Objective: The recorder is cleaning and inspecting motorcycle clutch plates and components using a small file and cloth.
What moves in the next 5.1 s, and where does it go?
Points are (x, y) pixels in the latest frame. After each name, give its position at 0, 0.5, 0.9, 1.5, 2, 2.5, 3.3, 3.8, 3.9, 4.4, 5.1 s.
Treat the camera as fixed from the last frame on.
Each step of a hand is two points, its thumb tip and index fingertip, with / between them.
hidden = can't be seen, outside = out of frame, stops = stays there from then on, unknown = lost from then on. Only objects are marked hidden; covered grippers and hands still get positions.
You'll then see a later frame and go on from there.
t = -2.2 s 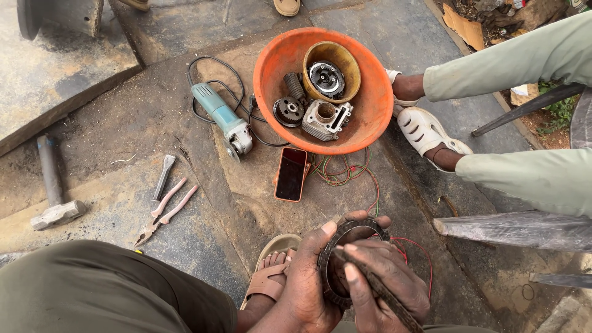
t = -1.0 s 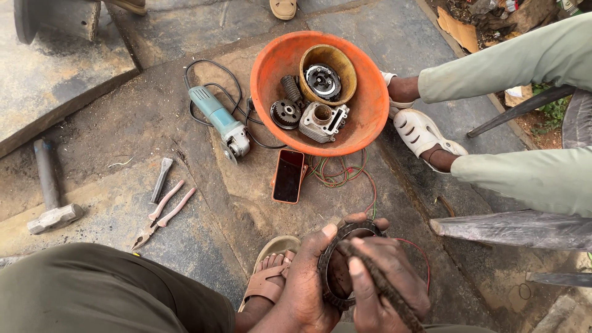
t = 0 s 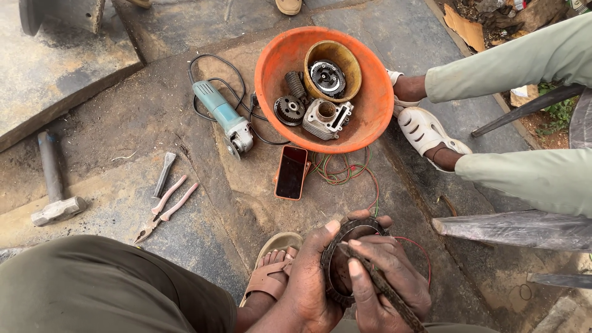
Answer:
orange and silver hacksaw blade: (385, 289) (385, 289) (385, 290) (398, 287) (399, 286) (440, 283) (451, 294) (427, 289) (422, 290) stops
left hand: (329, 223)/(368, 216) (329, 221)/(368, 216) (330, 221)/(369, 216) (334, 222)/(371, 217) (338, 224)/(374, 219) (335, 228)/(370, 212) (324, 231)/(377, 212) (327, 238)/(373, 214) stops
right hand: (355, 263)/(357, 245) (354, 262)/(356, 244) (355, 262)/(357, 244) (366, 253)/(369, 236) (379, 248)/(382, 235) (404, 247)/(407, 234) (406, 243)/(403, 226) (391, 242)/(394, 226) (392, 244)/(395, 228) (394, 247)/(394, 233) (387, 242)/(388, 230)

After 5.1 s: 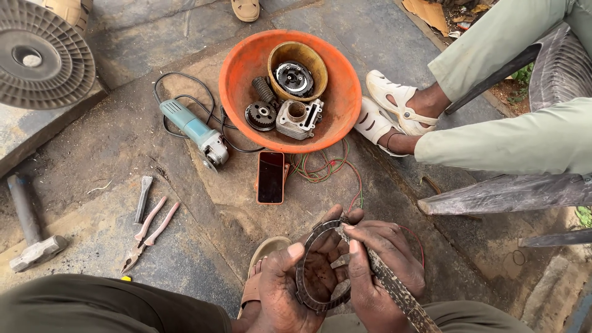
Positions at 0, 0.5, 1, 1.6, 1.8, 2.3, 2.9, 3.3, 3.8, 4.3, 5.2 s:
orange and silver hacksaw blade: (391, 282) (393, 279) (395, 279) (399, 276) (387, 287) (373, 285) stops
right hand: (354, 237)/(353, 225) (356, 236)/(356, 225) (357, 235)/(356, 223) (351, 239)/(359, 222) (349, 252)/(357, 236) (346, 259)/(356, 255) (341, 250)/(354, 252) stops

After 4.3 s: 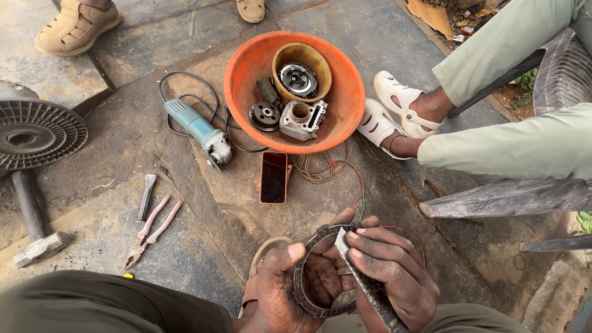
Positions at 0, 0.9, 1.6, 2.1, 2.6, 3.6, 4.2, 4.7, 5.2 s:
orange and silver hacksaw blade: (372, 286) (374, 287) (427, 280) (441, 283) (455, 284) (464, 284) stops
left hand: (293, 245)/(350, 216) (291, 245)/(351, 216) (305, 251)/(357, 224) stops
right hand: (343, 250)/(353, 252) (345, 253)/(355, 252) (367, 244)/(370, 230) (364, 243)/(367, 230) (360, 242)/(364, 231) (366, 241)/(366, 228) (365, 244)/(367, 230) (362, 245)/(364, 230) (359, 247)/(361, 234)

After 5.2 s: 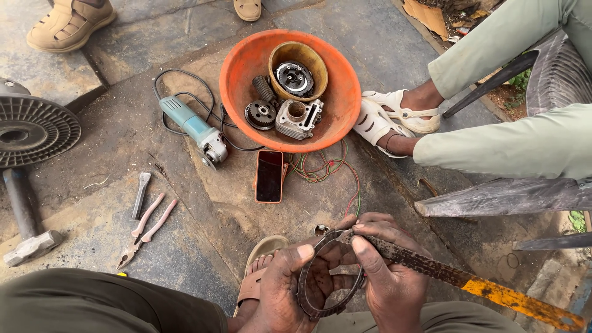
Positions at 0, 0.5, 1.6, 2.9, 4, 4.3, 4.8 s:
orange and silver hacksaw blade: (462, 281) (462, 281) (456, 281) (461, 287) (444, 206) (441, 205) (432, 201)
left hand: (305, 245)/(351, 223) (306, 247)/(352, 223) (304, 245)/(348, 230) (301, 243)/(349, 220) (328, 261)/(353, 243) (314, 241)/(346, 239) (313, 235)/(342, 235)
right hand: (357, 244)/(360, 231) (359, 242)/(361, 229) (351, 241)/(352, 227) (355, 244)/(359, 230) (356, 230)/(356, 235) (350, 232)/(352, 228) (341, 231)/(345, 229)

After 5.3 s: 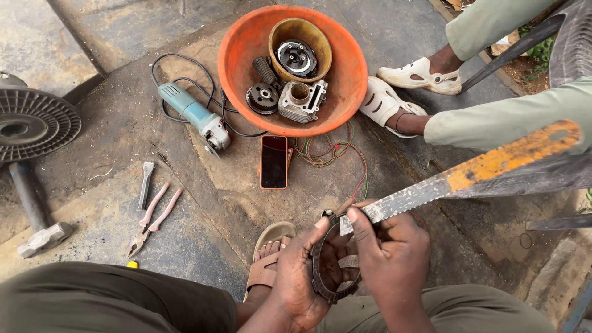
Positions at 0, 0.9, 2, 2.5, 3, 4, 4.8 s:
orange and silver hacksaw blade: (450, 180) (444, 178) (428, 181) (424, 170) (418, 173) (422, 176) (446, 175)
right hand: (347, 214)/(352, 210) (346, 215)/(348, 213) (337, 214)/(342, 214) (337, 214)/(351, 228) (332, 214)/(344, 219) (336, 214)/(351, 225) (345, 210)/(350, 208)

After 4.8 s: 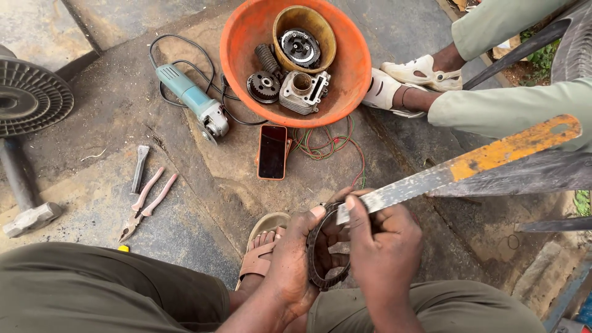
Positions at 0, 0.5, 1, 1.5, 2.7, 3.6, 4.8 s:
black toothed clutch plate ring: (330, 246) (325, 245) (329, 232) (321, 215) (300, 211) (340, 239) (342, 237)
orange and silver hacksaw blade: (453, 170) (444, 167) (473, 178) (478, 175) (437, 207) (479, 201) (472, 196)
left hand: (315, 210)/(347, 197) (308, 208)/(348, 192) (301, 201)/(355, 192) (273, 187)/(347, 182) (260, 200)/(324, 162) (324, 208)/(358, 202) (318, 200)/(367, 211)
right hand: (348, 200)/(352, 198) (346, 204)/(353, 209) (403, 198)/(397, 199) (391, 205)/(389, 200) (331, 237)/(336, 224) (368, 207)/(365, 201) (369, 203)/(369, 196)

